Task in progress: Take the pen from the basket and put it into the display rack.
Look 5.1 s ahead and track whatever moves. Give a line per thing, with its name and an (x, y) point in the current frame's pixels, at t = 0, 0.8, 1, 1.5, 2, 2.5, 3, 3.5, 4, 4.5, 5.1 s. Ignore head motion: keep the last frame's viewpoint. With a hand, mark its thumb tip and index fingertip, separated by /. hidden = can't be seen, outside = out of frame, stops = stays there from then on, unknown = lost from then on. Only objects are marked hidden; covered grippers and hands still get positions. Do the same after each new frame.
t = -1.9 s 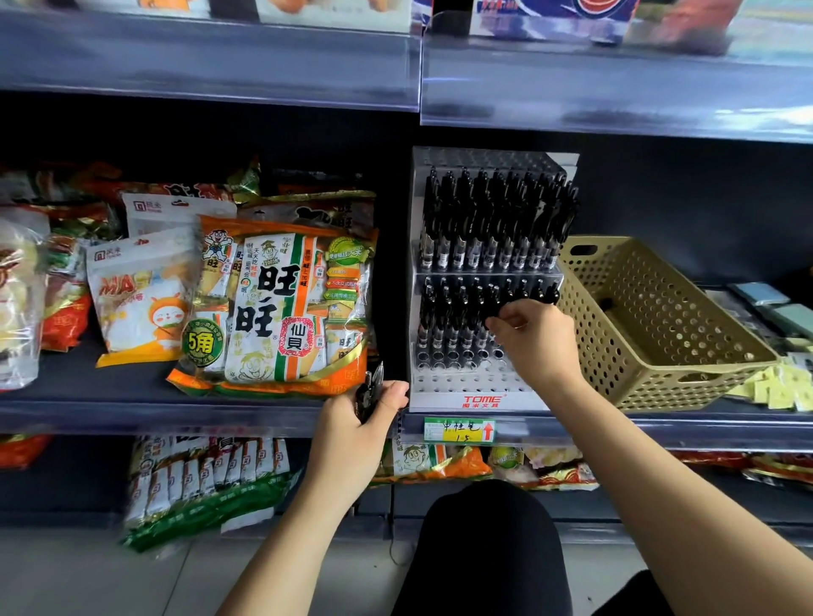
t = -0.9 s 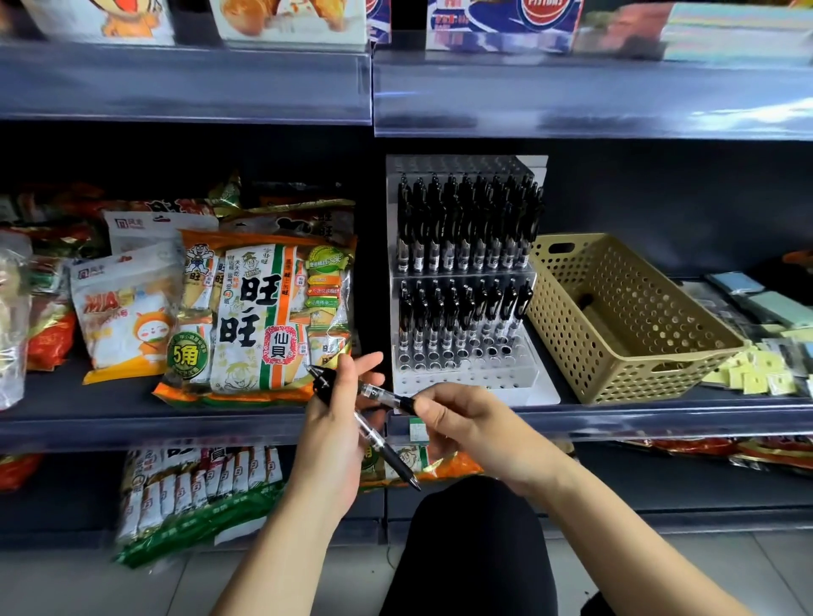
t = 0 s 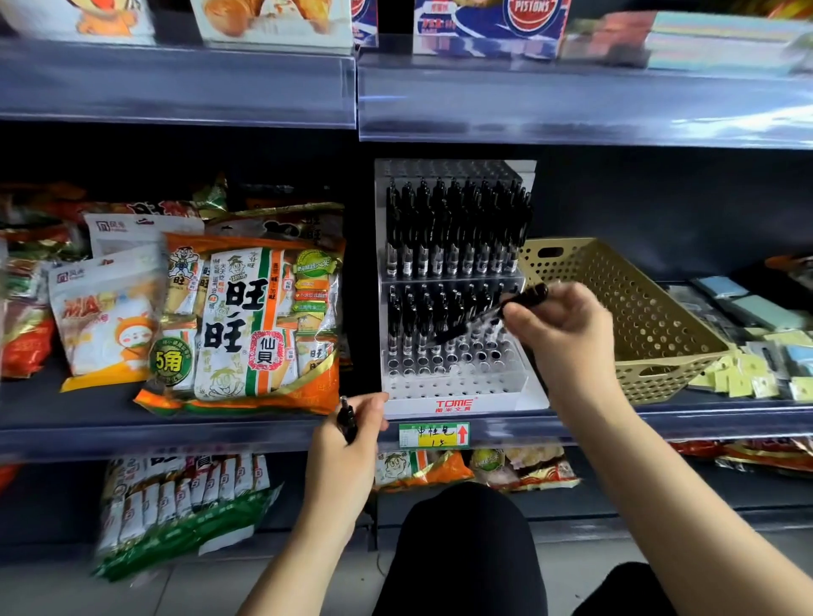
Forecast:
tan perforated plastic basket: (625, 311) (625, 311) (625, 311) (625, 311) (625, 311) (625, 311) (625, 311) (625, 311) (625, 311) (625, 311) (657, 321)
black gel pen: (492, 314) (467, 331) (466, 333) (468, 328) (468, 328) (468, 328) hidden hidden hidden hidden hidden
black gel pen: (348, 425) (340, 443) (338, 441) (350, 427) (420, 388) (462, 385) (526, 286) (488, 319) (484, 325) (481, 324) hidden
left hand: (375, 396)/(390, 392) (360, 395)/(379, 399) (359, 392)/(378, 397) (331, 357)/(366, 364) (417, 384)/(427, 366) (438, 422)/(453, 430) (406, 390)/(393, 354) (395, 383)/(392, 368) (393, 383)/(391, 373) (390, 378)/(390, 368) (491, 385)/(484, 352)
right hand: (509, 307)/(528, 295) (467, 317)/(478, 326) (466, 317)/(480, 334) (377, 426)/(381, 408) (404, 408)/(404, 408) (478, 379)/(479, 379) (535, 280)/(536, 279) (494, 310)/(493, 311) (490, 317)/(487, 320) (525, 324)/(525, 316) (648, 358)/(632, 354)

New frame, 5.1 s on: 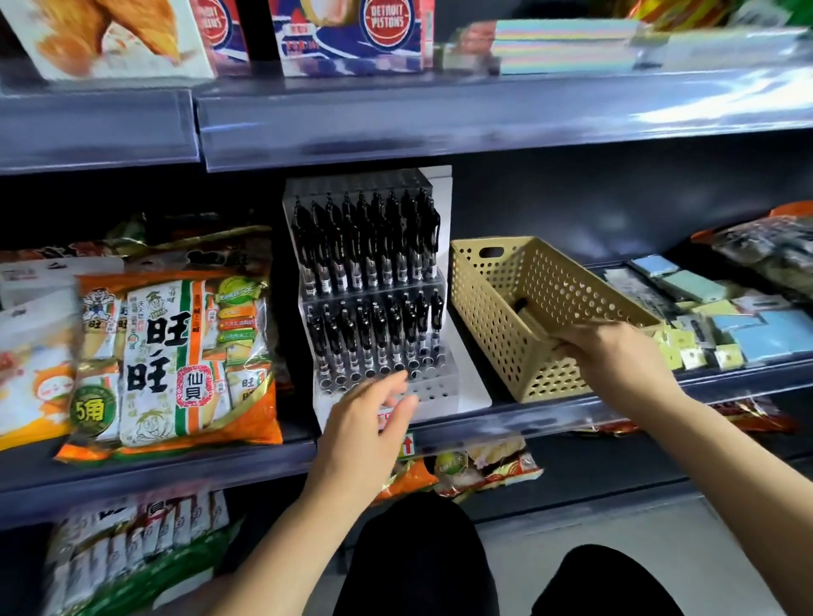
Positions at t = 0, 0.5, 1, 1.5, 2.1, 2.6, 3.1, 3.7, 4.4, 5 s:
tan perforated plastic basket: (546, 315) (619, 344) (620, 365) (602, 382) (601, 385) (606, 384) (607, 385) (560, 315) (544, 315) (549, 310)
bunch of black gel pens: hidden (609, 406) (609, 406) (609, 406) (609, 406) (605, 439) (589, 425) outside outside (715, 389)
left hand: (412, 394)/(407, 361) (541, 347)/(499, 344) (519, 381)/(495, 341) (525, 404)/(500, 362) (527, 405)/(498, 361) (534, 406)/(509, 356) (532, 406)/(507, 361) (508, 328)/(500, 323) (494, 294)/(477, 297) (546, 342)/(536, 357)
right hand: (569, 347)/(554, 345) (588, 436)/(575, 436) (557, 449)/(557, 406) (558, 324)/(559, 355) (574, 354)/(582, 361) (565, 407)/(603, 414) (522, 425)/(528, 419) (629, 285)/(635, 290) (646, 320)/(649, 321) (515, 363)/(503, 363)

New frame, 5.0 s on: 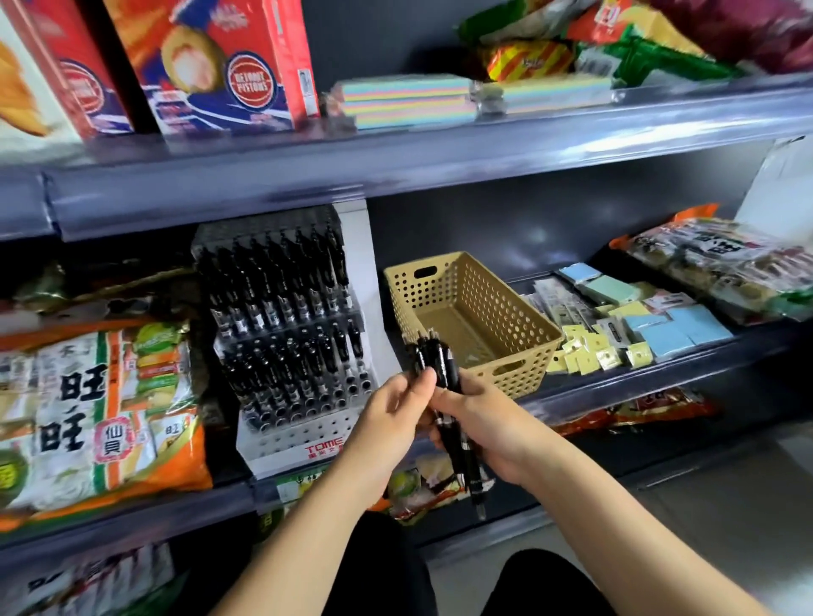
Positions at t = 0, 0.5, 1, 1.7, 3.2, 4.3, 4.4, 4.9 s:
bunch of black gel pens: (451, 417) (310, 471) (195, 505) (159, 510) (156, 501) (184, 500) (197, 497) (195, 486)
black gel pen: hidden hidden (359, 465) (278, 440) (344, 363) hidden hidden hidden
black gel pen: hidden hidden hidden hidden hidden (236, 439) (245, 442) (349, 320)
left hand: (435, 364)/(432, 378) (321, 395)/(343, 413) (239, 417)/(244, 437) (218, 426)/(220, 440) (174, 425)/(211, 431) (252, 430)/(271, 433) (249, 421)/(270, 441) (219, 413)/(246, 431)
right hand: (415, 386)/(410, 386) (292, 452)/(287, 447) (307, 443)/(300, 451) (306, 471)/(303, 442) (342, 357)/(358, 369) (263, 432)/(265, 443) (273, 433)/(274, 441) (368, 301)/(374, 305)

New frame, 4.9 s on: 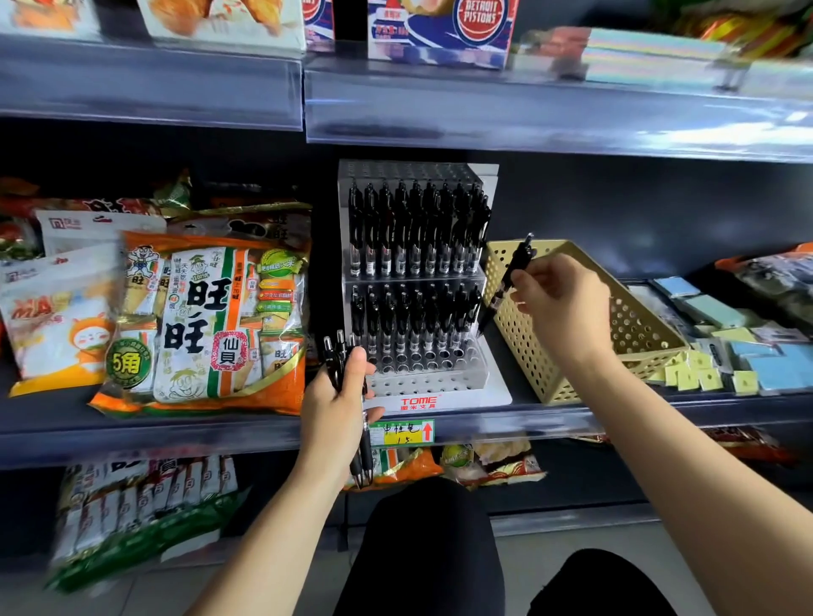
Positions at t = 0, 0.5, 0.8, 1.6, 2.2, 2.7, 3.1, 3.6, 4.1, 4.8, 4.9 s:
bunch of black gel pens: (349, 409) (344, 408) (345, 406) (336, 434) (269, 418) (265, 432) (281, 430) (306, 425) hidden hidden hidden
black gel pen: (507, 282) (478, 313) (471, 323) (468, 324) hidden hidden hidden hidden hidden hidden hidden
black gel pen: hidden hidden hidden (360, 433) (365, 312) (355, 344) stops
black gel pen: hidden hidden hidden hidden hidden hidden (301, 436) (333, 396) (398, 307) (375, 344) (374, 343)
left hand: (354, 346)/(372, 370) (351, 345)/(367, 363) (355, 344)/(367, 358) (370, 366)/(374, 382) (276, 360)/(299, 365) (275, 365)/(296, 364) (285, 366)/(308, 368) (332, 379)/(350, 379) (302, 373)/(328, 377) (293, 373)/(321, 391) (293, 370)/(322, 382)
right hand: (517, 268)/(519, 273) (490, 296)/(491, 299) (482, 315)/(484, 322) (363, 400)/(363, 401) (377, 290)/(381, 292) (363, 329)/(370, 328) (364, 336)/(377, 323) (331, 413)/(333, 417) (411, 296)/(409, 295) (381, 331)/(382, 333) (381, 331)/(383, 332)

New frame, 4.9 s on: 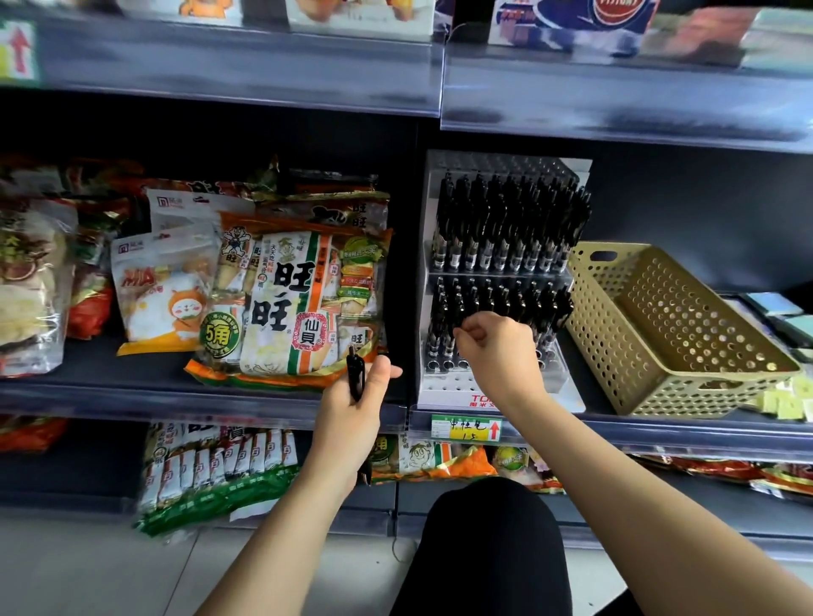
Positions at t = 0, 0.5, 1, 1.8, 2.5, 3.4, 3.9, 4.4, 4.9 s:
tan perforated plastic basket: (668, 329) (668, 329) (668, 329) (668, 329) (668, 329) (686, 340) (704, 370) (734, 386) (725, 355)
black gel pen: (357, 390) (414, 397) (512, 296) (469, 334) (472, 331) hidden hidden hidden hidden
bunch of black gel pens: hidden hidden hidden hidden hidden (677, 375) (677, 375) (680, 407) outside
left hand: (383, 356)/(405, 370) (402, 361)/(427, 356) (425, 385)/(415, 365) (425, 371)/(420, 373) (456, 344)/(440, 370) (677, 378)/(632, 396) (643, 413)/(635, 412) (653, 432)/(650, 435) (659, 386)/(656, 385)
right hand: (461, 325)/(461, 326) (409, 402)/(414, 408) (527, 280)/(527, 280) (477, 319)/(478, 323) (638, 356)/(643, 332) (708, 479)/(683, 470) (669, 436)/(671, 407) (626, 402)/(614, 397) (746, 358)/(749, 348)

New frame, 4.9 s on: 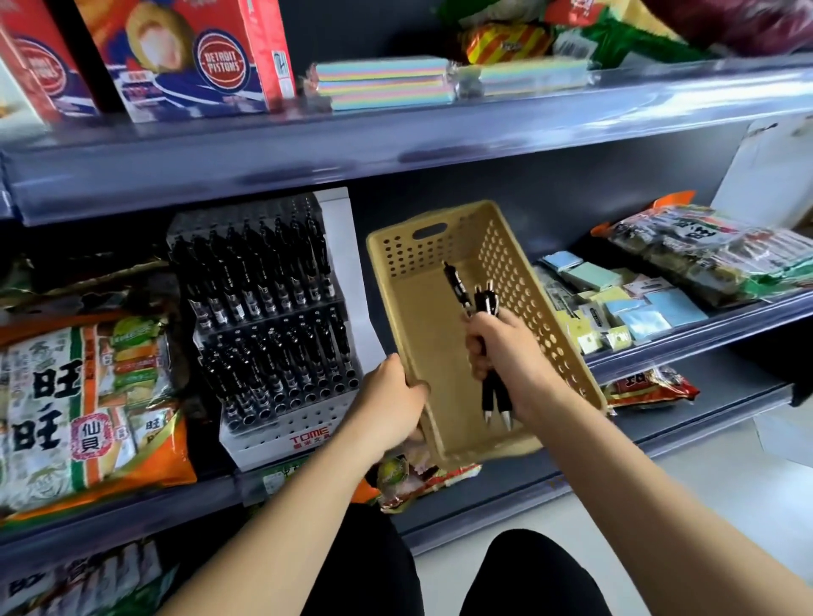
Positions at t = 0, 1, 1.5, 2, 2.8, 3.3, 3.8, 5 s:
tan perforated plastic basket: (473, 330) (451, 316) stops
bunch of black gel pens: (489, 349) (579, 351) (422, 389) (262, 466) (58, 554) (41, 564) (24, 584) (21, 577)
black gel pen: hidden hidden hidden (317, 389) (248, 347) (251, 380) stops
black gel pen: hidden hidden hidden hidden hidden hidden (151, 495) (280, 370)
left hand: (422, 377)/(423, 376) (412, 305)/(401, 329) (432, 370)/(445, 371) (294, 412)/(322, 398) (143, 499)/(161, 476) (146, 502)/(159, 480) (154, 493)/(177, 471) (122, 488)/(156, 479)
right hand: (468, 332)/(467, 324) (534, 348)/(549, 348) (406, 397)/(404, 378) (307, 391)/(321, 415) (251, 331)/(261, 320) (258, 358)/(269, 371) (243, 365)/(261, 362) (277, 348)/(285, 350)

